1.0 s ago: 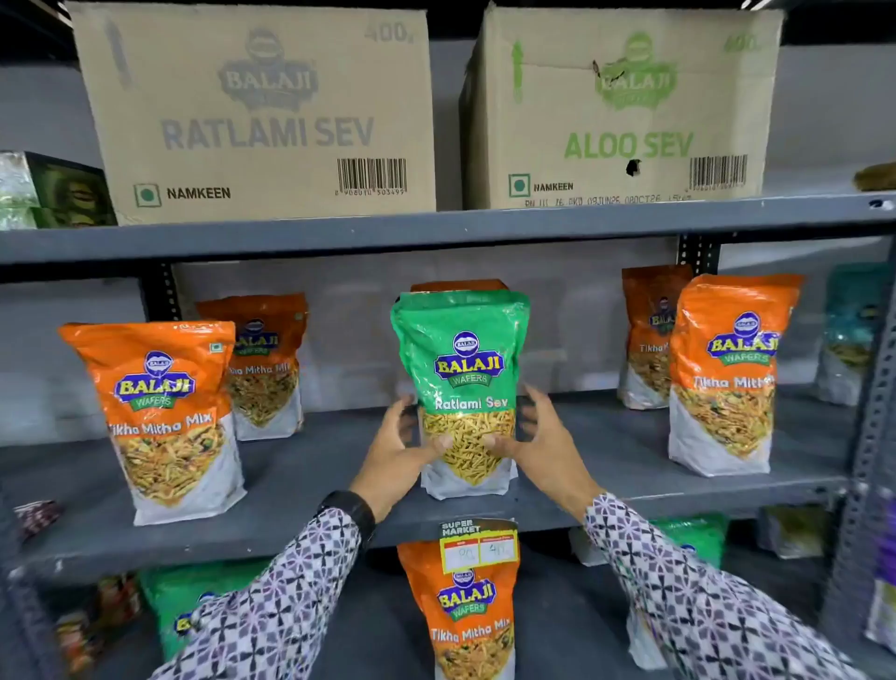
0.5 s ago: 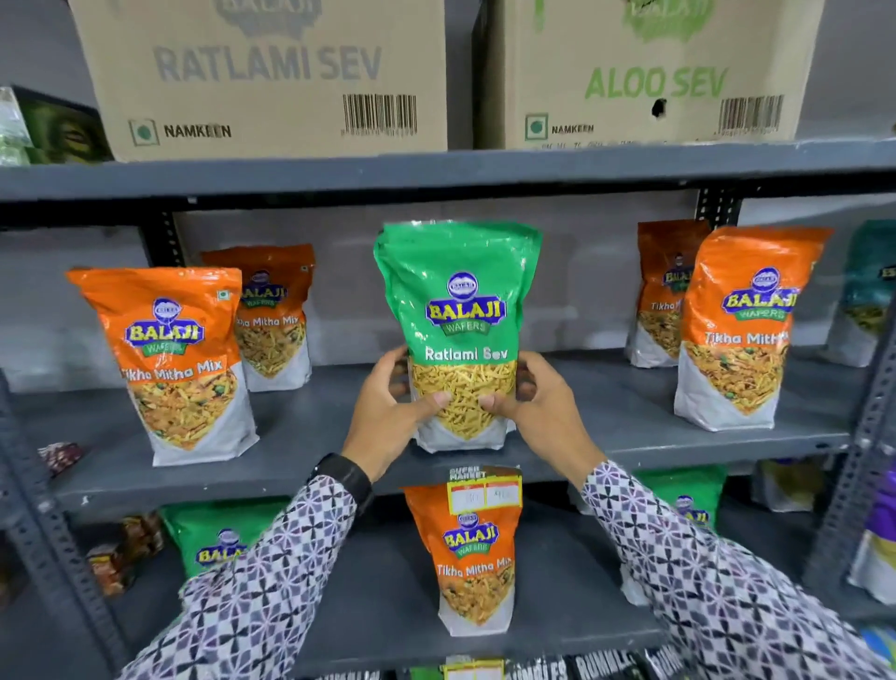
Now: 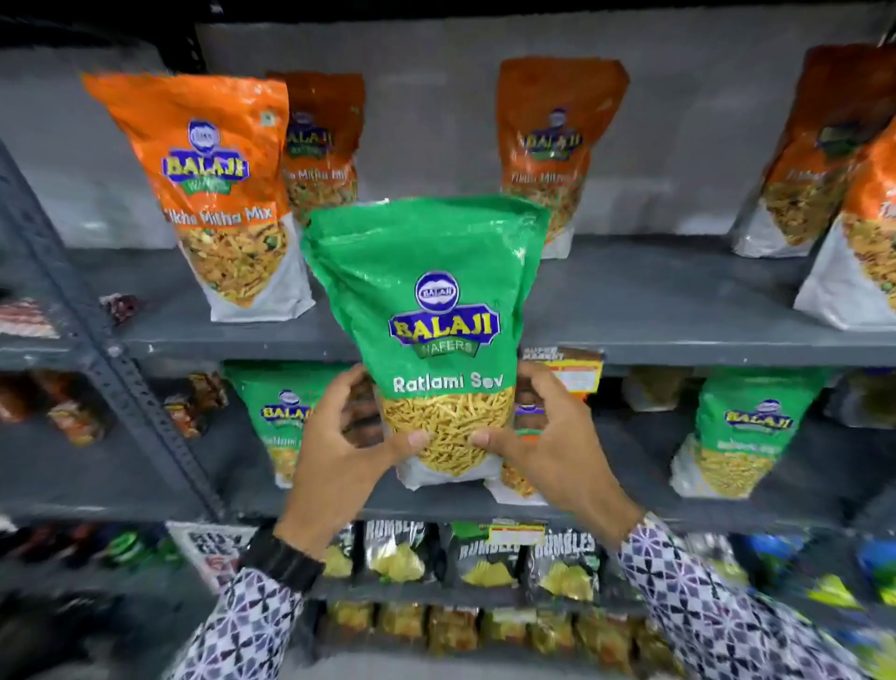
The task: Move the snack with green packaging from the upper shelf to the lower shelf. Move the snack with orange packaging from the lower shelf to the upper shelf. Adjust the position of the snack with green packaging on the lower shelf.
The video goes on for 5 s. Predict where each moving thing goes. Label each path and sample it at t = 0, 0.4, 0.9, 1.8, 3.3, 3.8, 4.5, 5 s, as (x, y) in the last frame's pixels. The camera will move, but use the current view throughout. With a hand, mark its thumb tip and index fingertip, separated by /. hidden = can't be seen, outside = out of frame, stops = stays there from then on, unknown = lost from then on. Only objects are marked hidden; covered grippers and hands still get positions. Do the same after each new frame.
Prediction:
green Ratlami Sev snack bag: (438, 341) (414, 443) (414, 433) (419, 436) (419, 436) (419, 436) (419, 436) (451, 431)
orange Tikha Mitha Mix snack bag: (529, 437) (529, 437) (529, 437) (527, 431) (594, 175) (564, 196) (571, 195) (571, 195)
left hand: (425, 444)/(391, 376) (410, 503)/(376, 452) (405, 478)/(383, 444) (524, 480)/(504, 461) (575, 236)/(562, 229) (556, 250)/(546, 236) (399, 458)/(385, 449) (445, 462)/(425, 457)
right hand: (470, 435)/(494, 375) (433, 505)/(452, 463) (433, 476)/(450, 446) (541, 474)/(560, 443) (616, 246)/(630, 217) (596, 252)/(611, 228) (466, 477)/(472, 445) (470, 471)/(477, 448)

